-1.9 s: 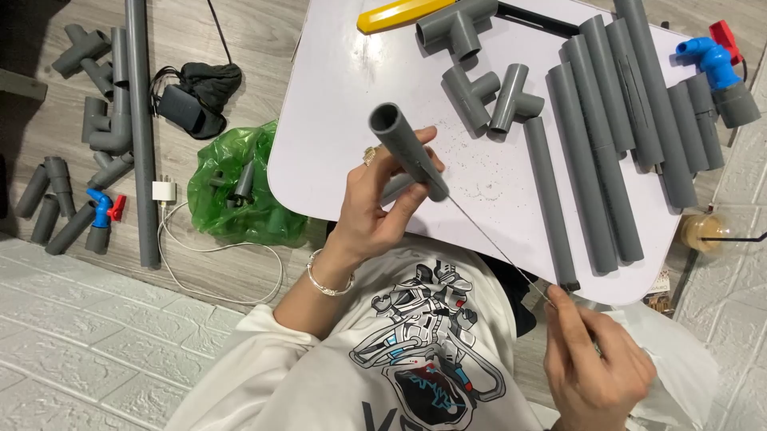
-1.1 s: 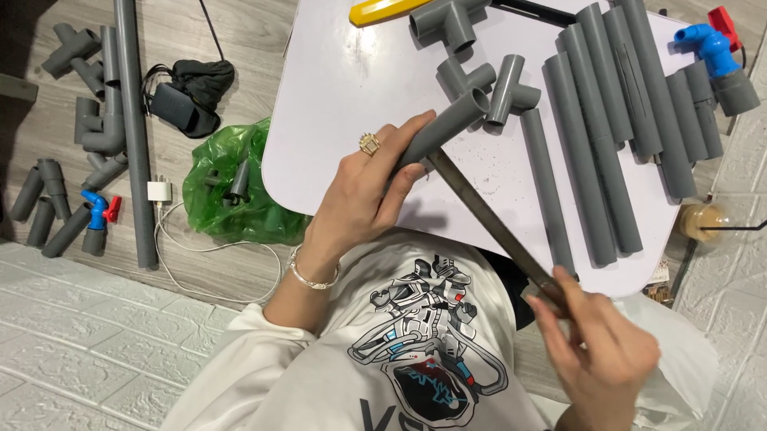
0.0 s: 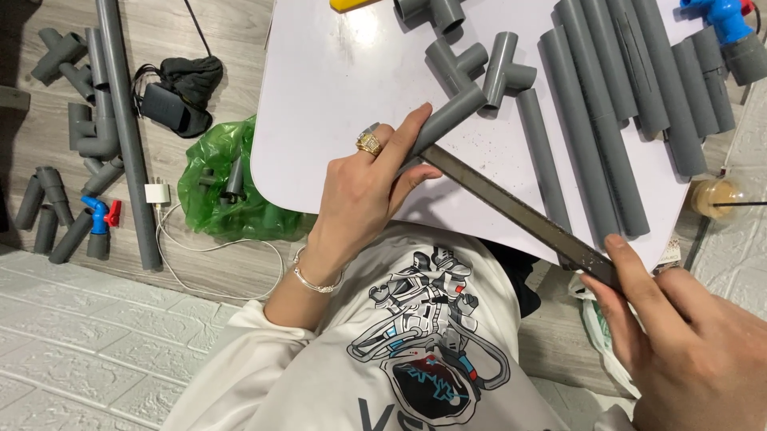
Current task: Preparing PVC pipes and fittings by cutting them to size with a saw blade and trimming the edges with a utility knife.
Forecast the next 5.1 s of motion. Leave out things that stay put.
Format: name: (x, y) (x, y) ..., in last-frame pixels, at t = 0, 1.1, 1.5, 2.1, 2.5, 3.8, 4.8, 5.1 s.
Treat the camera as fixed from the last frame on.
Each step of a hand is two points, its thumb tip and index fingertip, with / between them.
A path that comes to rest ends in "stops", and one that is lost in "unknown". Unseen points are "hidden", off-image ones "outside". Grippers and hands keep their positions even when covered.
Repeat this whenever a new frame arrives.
short gray PVC pipe: (441, 123) (441, 84) (442, 87) (456, 79) (481, 130) (439, 97) (457, 100) (460, 104)
metal saw blade: (518, 213) (493, 159) (491, 152) (493, 153) (498, 200) (485, 130) (485, 104) (473, 104)
left hand: (437, 170)/(425, 108) (477, 72)/(443, 80) (479, 80)/(456, 89) (459, 109)/(456, 62) (456, 154)/(476, 111) (453, 70)/(422, 81) (481, 50)/(445, 65) (486, 52)/(452, 68)
right hand: (593, 282)/(615, 237) (574, 227)/(550, 187) (585, 232)/(540, 173) (547, 226)/(529, 185) (537, 259)/(524, 226) (541, 175)/(532, 141) (555, 133)/(535, 111) (534, 130)/(514, 113)

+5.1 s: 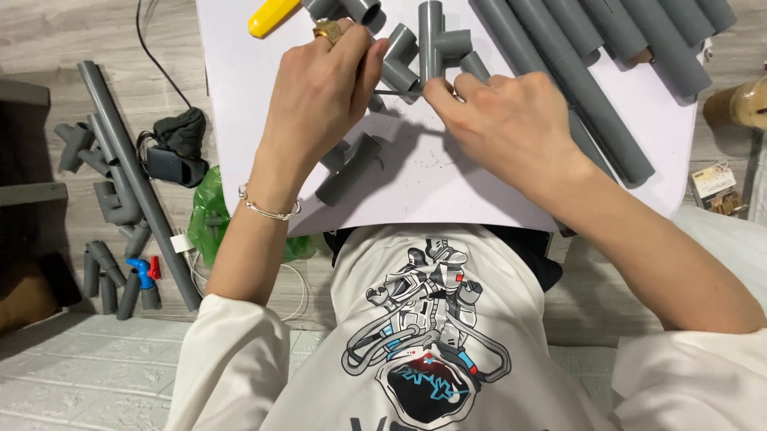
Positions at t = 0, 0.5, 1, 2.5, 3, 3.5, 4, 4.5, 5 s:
short gray PVC pipe: (375, 103) (392, 109) (392, 108) (372, 150) (371, 155) (375, 151) (389, 149) (386, 141) (397, 149)
metal saw blade: (401, 93) (405, 98) (409, 100) (387, 184) (384, 187) (387, 176) (402, 163) (394, 162) (409, 160)
left hand: (381, 42)/(354, 69) (404, 49)/(377, 70) (400, 52)/(374, 75) (369, 198)/(376, 196) (370, 195)/(369, 210) (368, 186)/(378, 171) (385, 182)/(396, 168) (383, 167)/(390, 177) (392, 177)/(402, 171)
right hand: (475, 101)/(446, 90) (464, 113)/(446, 96) (469, 111)/(451, 97) (410, 211)/(423, 164) (406, 195)/(412, 170) (404, 202)/(413, 160) (406, 180)/(420, 144) (397, 185)/(411, 142) (411, 179)/(437, 139)

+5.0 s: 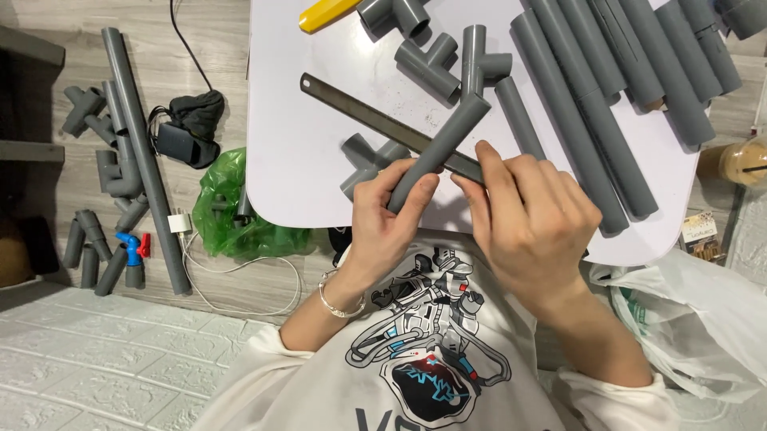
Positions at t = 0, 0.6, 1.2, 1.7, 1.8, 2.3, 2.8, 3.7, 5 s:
short gray PVC pipe: (439, 152) (441, 152) (454, 153) (447, 146) (447, 148) (485, 217) (477, 187) (453, 137) (436, 143)
metal saw blade: (455, 162) (456, 160) (430, 139) (415, 153) (410, 155) (437, 169) (464, 99) (463, 94) (451, 176)
left hand: (432, 177)/(438, 173) (434, 177)/(438, 171) (445, 184)/(444, 169) (432, 175)/(433, 179) (427, 174)/(421, 162) (468, 238)/(448, 214) (427, 192)/(436, 149) (417, 158)/(404, 133) (339, 154)/(388, 131)
right hand: (457, 178)/(482, 146) (457, 181)/(482, 153) (467, 162)/(484, 151) (448, 176)/(465, 161) (445, 181)/(462, 166) (468, 226)/(462, 244) (456, 221)/(443, 257) (481, 180)/(460, 215) (454, 234)/(404, 204)

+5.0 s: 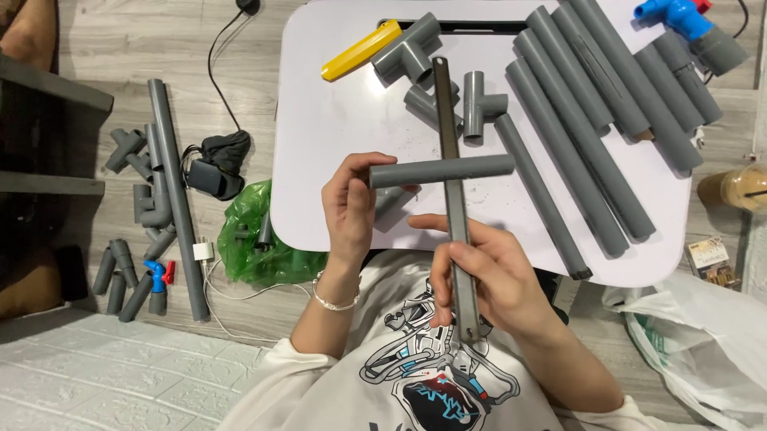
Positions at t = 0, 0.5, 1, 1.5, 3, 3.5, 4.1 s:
short gray PVC pipe: (441, 170) (432, 167) (419, 149) hidden hidden hidden hidden
metal saw blade: (454, 198) (451, 185) (434, 168) (430, 168) (448, 189) (439, 174) (433, 162)
left hand: (358, 179)/(399, 161) (420, 188)/(404, 162) (439, 153)/(429, 130) (425, 89)/(428, 123) (446, 98)/(439, 134) (440, 101)/(445, 127) (449, 102)/(450, 128)
right hand: (459, 248)/(413, 224) (461, 232)/(425, 219) (469, 211)/(442, 163) (486, 232)/(452, 175) (500, 243)/(466, 195) (491, 234)/(455, 180) (477, 218)/(459, 193)

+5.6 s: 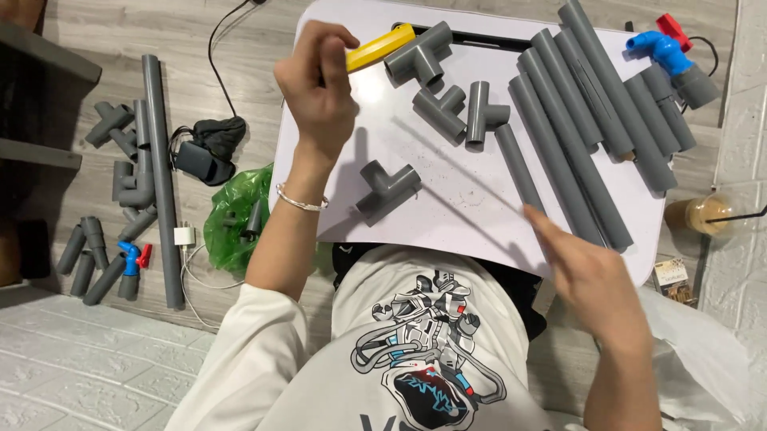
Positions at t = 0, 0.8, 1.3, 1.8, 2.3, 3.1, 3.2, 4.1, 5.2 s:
short gray PVC pipe: hidden (352, 107) (346, 117) (336, 106) (491, 112) (505, 63) stops
metal saw blade: (482, 184) (574, 178) (568, 176) (575, 162) (603, 175) (603, 175) (603, 175) (603, 175) hidden
yellow utility knife: (379, 48) (379, 48) (379, 48) (379, 48) (379, 48) (389, 39) (384, 42) (353, 56) (494, 231)
gray PVC tee fitting: (387, 193) (387, 193) (387, 193) (387, 193) (387, 193) (387, 193) (387, 193) (387, 193) (391, 173)
gray PVC tee fitting: (440, 114) (440, 114) (440, 114) (440, 114) (440, 114) (440, 114) (440, 114) (449, 77) (454, 69)
gray PVC tee fitting: (482, 114) (482, 114) (482, 114) (482, 114) (482, 114) (482, 114) (482, 114) (493, 77) (491, 89)
left hand: (334, 41)/(355, 51) (340, 54)/(360, 61) (325, 53)/(354, 73) (268, 85)/(319, 86) (520, 125)/(525, 94) (400, 41)/(409, 21) (387, 52)/(394, 24) (350, 70)/(353, 55) (392, 194)/(398, 155)
right hand: (552, 254)/(528, 210) (604, 240)/(609, 208) (594, 236)/(607, 204) (593, 237)/(618, 207) (561, 241)/(558, 214) (547, 403)/(538, 389) unknown

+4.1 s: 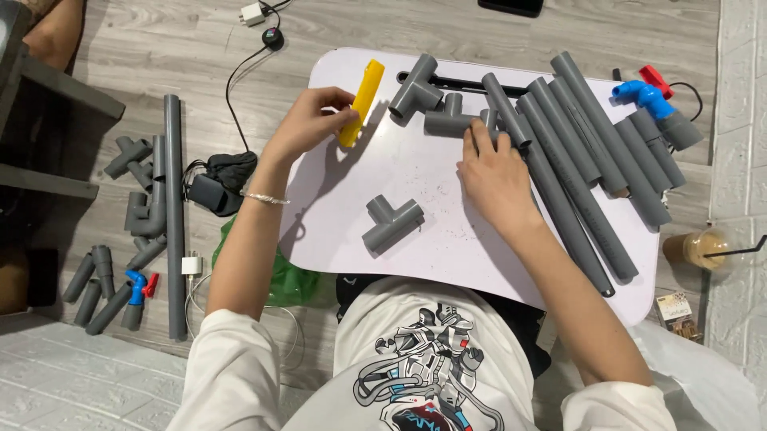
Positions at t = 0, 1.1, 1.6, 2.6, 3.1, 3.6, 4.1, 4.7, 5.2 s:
yellow utility knife: (361, 103) (488, 262) (455, 238) (395, 209) (423, 258) (371, 190) (480, 246) (368, 159) (437, 196)
gray PVC tee fitting: (393, 224) (398, 212) (332, 189) (307, 185) (275, 187) stops
left hand: (358, 116)/(361, 103) (395, 228)/(401, 192) (349, 197)/(336, 163) (322, 190)/(303, 164) (287, 186)/(271, 167) (291, 187)/(273, 167) (286, 187)/(270, 169) (286, 186)/(270, 169) (295, 187)/(276, 164)
right hand: (463, 165)/(472, 136) (515, 269)/(503, 262) (477, 249)/(463, 236) (414, 215)/(412, 213) (440, 264)/(439, 247) (390, 198)/(390, 194) (501, 255)/(493, 242) (384, 166)/(379, 163) (454, 207)/(442, 197)

